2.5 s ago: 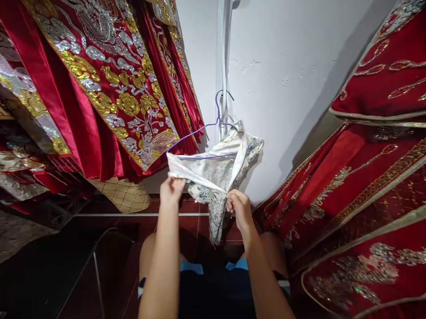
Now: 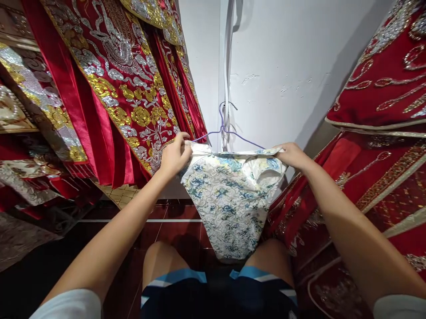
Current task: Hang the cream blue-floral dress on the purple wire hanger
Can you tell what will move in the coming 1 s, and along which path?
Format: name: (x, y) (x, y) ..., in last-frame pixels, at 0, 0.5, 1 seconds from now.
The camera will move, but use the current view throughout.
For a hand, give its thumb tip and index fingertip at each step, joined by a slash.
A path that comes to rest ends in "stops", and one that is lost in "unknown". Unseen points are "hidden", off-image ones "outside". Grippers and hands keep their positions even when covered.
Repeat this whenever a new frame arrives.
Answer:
cream blue-floral dress: (233, 198) (229, 193) (232, 178)
left hand: (188, 147)/(189, 139) (182, 161)/(181, 155) (191, 165)/(182, 145)

